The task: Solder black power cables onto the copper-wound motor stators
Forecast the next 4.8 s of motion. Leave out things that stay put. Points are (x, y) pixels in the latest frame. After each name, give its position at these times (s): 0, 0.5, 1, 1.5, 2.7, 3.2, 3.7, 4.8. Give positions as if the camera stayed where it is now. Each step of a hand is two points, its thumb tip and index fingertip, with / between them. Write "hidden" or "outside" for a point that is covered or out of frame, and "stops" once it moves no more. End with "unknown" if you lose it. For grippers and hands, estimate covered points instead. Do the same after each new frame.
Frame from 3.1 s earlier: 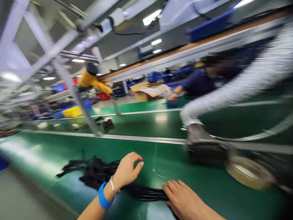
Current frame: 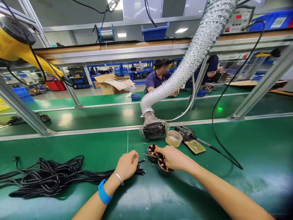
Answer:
copper-wound motor stator: (153, 152) (152, 145) stops
soldering iron: (204, 143) (204, 143) (204, 143) (204, 143) hidden (220, 144) (219, 147) (169, 160)
black power cable: hidden hidden hidden hidden (122, 167) (123, 153) (138, 153) (142, 159)
thin silver solder wire: (128, 131) (130, 129) (136, 113) (130, 109) (117, 127) (131, 123) (145, 126) (135, 120)
left hand: (136, 159)/(137, 160) (143, 150)/(145, 158) (157, 150)/(152, 158) (158, 155)/(152, 167) (119, 160)/(125, 157) (129, 147)/(128, 153) (144, 148)/(144, 158) (152, 159)/(152, 163)
right hand: (165, 158)/(155, 154) (169, 170)/(160, 160) (163, 175)/(157, 161) (164, 175)/(156, 150) unknown

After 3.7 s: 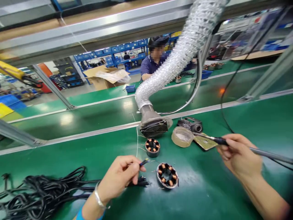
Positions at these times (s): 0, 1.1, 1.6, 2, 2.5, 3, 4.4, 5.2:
soldering iron: (238, 145) (174, 173) (174, 173) (175, 173) (161, 180) (167, 178) (197, 166) (195, 166)
black power cable: (133, 169) (139, 176) (139, 175) (135, 177) (133, 176) (134, 178) (134, 171) (134, 172)
thin silver solder wire: (137, 131) (124, 125) (123, 126) (129, 124) (129, 124) (129, 124) (121, 121) (120, 122)
left hand: (139, 162)/(141, 172) (152, 174)/(152, 177) (150, 172)/(152, 174) (151, 172)/(145, 178) (151, 182)/(151, 185) (151, 174)/(148, 181) (148, 160)/(146, 166) (147, 160)/(146, 166)
right hand: (222, 136)/(222, 138) (159, 172)/(160, 169) (158, 171)/(159, 169) (163, 175)/(158, 172) (152, 177)/(146, 179) (158, 178)/(150, 178) (180, 160)/(176, 159) (178, 162)/(174, 159)

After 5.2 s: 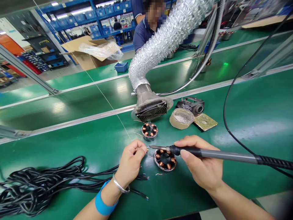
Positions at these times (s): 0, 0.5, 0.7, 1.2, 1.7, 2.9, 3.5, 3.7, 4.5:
soldering iron: (201, 153) (198, 175) (196, 180) (200, 175) (186, 162) (172, 160) (207, 172) (211, 171) (201, 193)
left hand: (145, 147)/(144, 153) (146, 147)/(144, 153) (146, 147)/(144, 154) (147, 147)/(144, 153) (148, 148)/(145, 157) (147, 151)/(146, 160) stops
right hand: (181, 149)/(177, 147) (182, 167)/(173, 165) (183, 172)/(173, 169) (187, 171)/(178, 164) (170, 154)/(162, 146) (163, 153)/(156, 154) (189, 165)/(179, 151) (191, 166)/(184, 159) (186, 183)/(174, 177)

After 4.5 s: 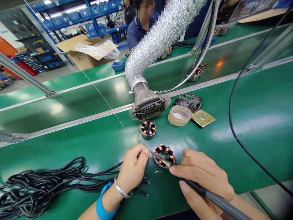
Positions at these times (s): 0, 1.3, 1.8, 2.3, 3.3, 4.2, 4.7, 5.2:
copper-wound motor stator: (164, 156) (164, 156) (160, 153) (157, 155) (159, 152) (162, 153) stops
soldering iron: (199, 189) (196, 166) (176, 167) (170, 171) (173, 161) (203, 180) (203, 184) (194, 198)
thin silver solder wire: (104, 101) (104, 101) (104, 101) (103, 104) (102, 107) (102, 109) stops
right hand: (185, 180)/(172, 174) (178, 161)/(176, 153) (162, 159)/(156, 163) (160, 163)/(152, 165) (160, 156)/(158, 152) (187, 178)/(180, 168) (187, 180)/(177, 171) (183, 190)/(172, 182)

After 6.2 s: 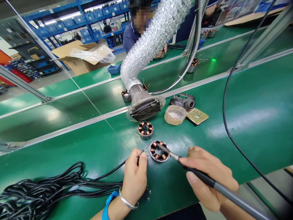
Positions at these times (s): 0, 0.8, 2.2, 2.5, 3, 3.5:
copper-wound motor stator: (159, 151) (157, 153) (161, 157) (161, 158) (170, 167) (176, 178)
copper-wound motor stator: (146, 130) (146, 130) (146, 130) (146, 130) (146, 130) (151, 138)
soldering iron: (201, 176) (166, 160) (179, 162) (177, 162) (186, 161) (178, 143)
black power cable: (127, 160) (130, 160) (133, 163) (134, 163) (142, 187) (142, 187)
thin silver solder wire: (100, 112) (97, 102) (97, 102) (97, 102) (92, 125) (122, 102)
left hand: (144, 151)/(143, 163) (144, 154)/(141, 157) (147, 155)/(145, 164) (149, 156)/(149, 163) (132, 144)/(137, 149) (152, 147)/(154, 140)
right hand: (191, 171)/(183, 161) (157, 154)/(152, 155) (166, 161)/(165, 158) (165, 160)/(163, 159) (173, 162)/(170, 156) (163, 147)/(166, 139)

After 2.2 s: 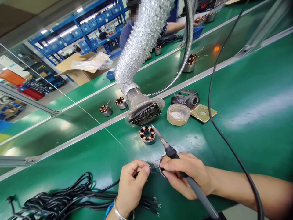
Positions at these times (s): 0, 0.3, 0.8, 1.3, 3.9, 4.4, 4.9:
copper-wound motor stator: (165, 166) (165, 166) (175, 177) (185, 196) stops
copper-wound motor stator: (147, 134) (147, 134) (147, 134) (154, 144) (169, 154) (168, 155) (166, 156)
soldering iron: (183, 172) (182, 172) (190, 173) (181, 149) (183, 153) (183, 157) (182, 162)
black power cable: (135, 175) (136, 175) (145, 203) (145, 203) (135, 170) (127, 194) (127, 194)
black power cable: hidden hidden hidden hidden (128, 198) (101, 194) (113, 172)
thin silver solder wire: (92, 116) (92, 116) (89, 140) (115, 113) (105, 131) (78, 132) (56, 129)
left hand: (150, 165)/(149, 173) (152, 166)/(154, 172) (133, 153)/(140, 157) (154, 154)/(157, 146) (113, 166)/(114, 164) (101, 191)/(101, 194) (86, 182)/(86, 189)
right hand: (169, 171)/(166, 170) (169, 169)/(165, 170) (177, 172)/(172, 168) (167, 154)/(168, 145) (168, 161)/(166, 150) unknown

